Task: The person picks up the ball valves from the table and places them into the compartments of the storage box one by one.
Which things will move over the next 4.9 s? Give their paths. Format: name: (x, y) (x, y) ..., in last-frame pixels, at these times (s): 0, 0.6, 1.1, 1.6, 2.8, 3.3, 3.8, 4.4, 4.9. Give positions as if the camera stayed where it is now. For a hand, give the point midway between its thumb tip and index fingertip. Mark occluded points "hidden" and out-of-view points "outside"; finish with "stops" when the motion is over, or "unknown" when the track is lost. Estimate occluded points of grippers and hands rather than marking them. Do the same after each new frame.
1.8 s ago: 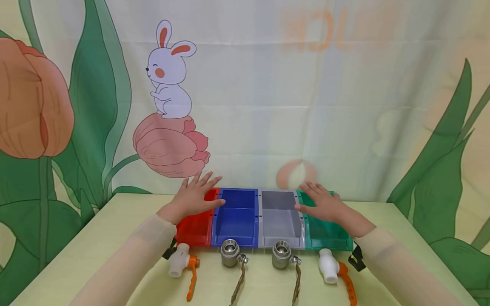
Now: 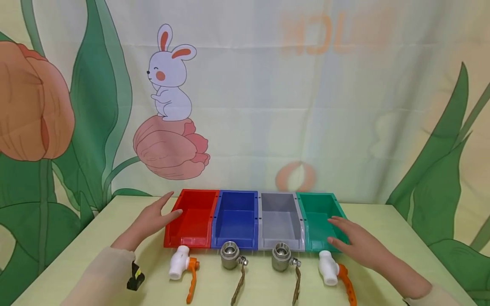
white plastic ball valve with orange handle: (329, 269) (329, 269) (329, 269) (329, 269) hidden (330, 271) (336, 262) (336, 238) (329, 207)
left hand: (180, 198) (178, 207) stops
right hand: (312, 223) (320, 243) (322, 249) (319, 256) unknown

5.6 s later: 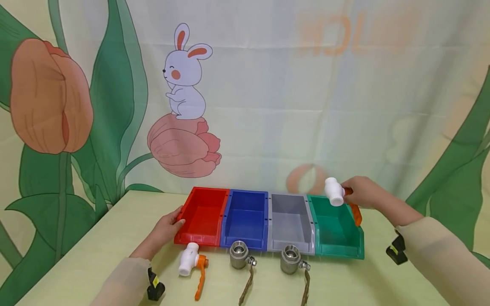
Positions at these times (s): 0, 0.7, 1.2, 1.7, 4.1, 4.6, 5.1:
white plastic ball valve with orange handle: (335, 192) (329, 194) (326, 200) hidden (320, 219) stops

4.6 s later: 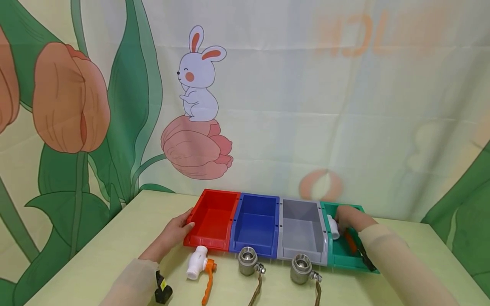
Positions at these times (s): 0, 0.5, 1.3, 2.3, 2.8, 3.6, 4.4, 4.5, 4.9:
right hand: (323, 223) (324, 222) (333, 207) (316, 243) (304, 256) (297, 265) stops

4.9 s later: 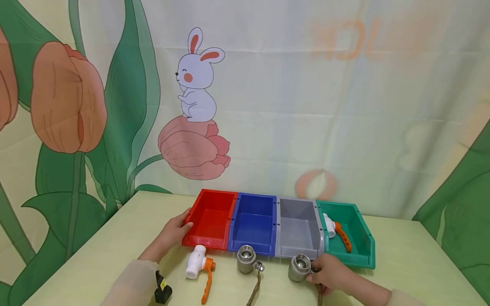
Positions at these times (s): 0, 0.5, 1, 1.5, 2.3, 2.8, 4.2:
steel ball valve with brown handle: (300, 268) (301, 266) (304, 258) (304, 244) (302, 214) (301, 197) (290, 202)
right hand: (295, 266) (297, 264) (301, 257) (302, 244) (298, 215) (296, 199) (286, 202)

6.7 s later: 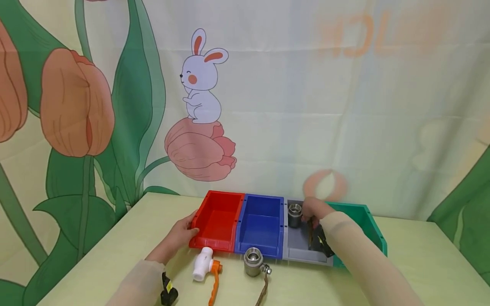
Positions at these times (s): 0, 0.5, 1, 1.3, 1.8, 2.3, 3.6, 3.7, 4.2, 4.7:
right hand: (294, 213) (294, 213) (295, 205) (293, 200) (279, 233) (264, 260) (256, 263) (257, 264) (259, 264) (260, 261)

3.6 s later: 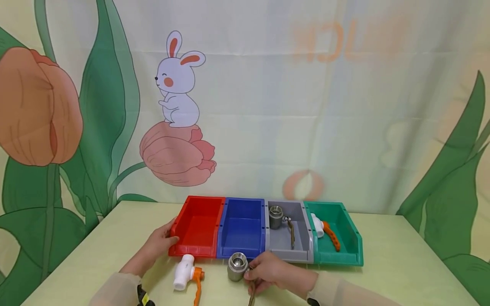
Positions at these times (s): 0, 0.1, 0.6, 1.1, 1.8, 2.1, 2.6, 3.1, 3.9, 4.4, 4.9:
steel ball valve with brown handle: (238, 267) (238, 267) (240, 267) (240, 265) (238, 252) (237, 243) (238, 224) (241, 209) (237, 200) (237, 204) (236, 208)
right hand: (239, 266) (240, 267) (241, 266) (242, 263) (242, 250) (241, 240) (242, 222) (245, 209) (240, 200) (238, 204) (238, 207)

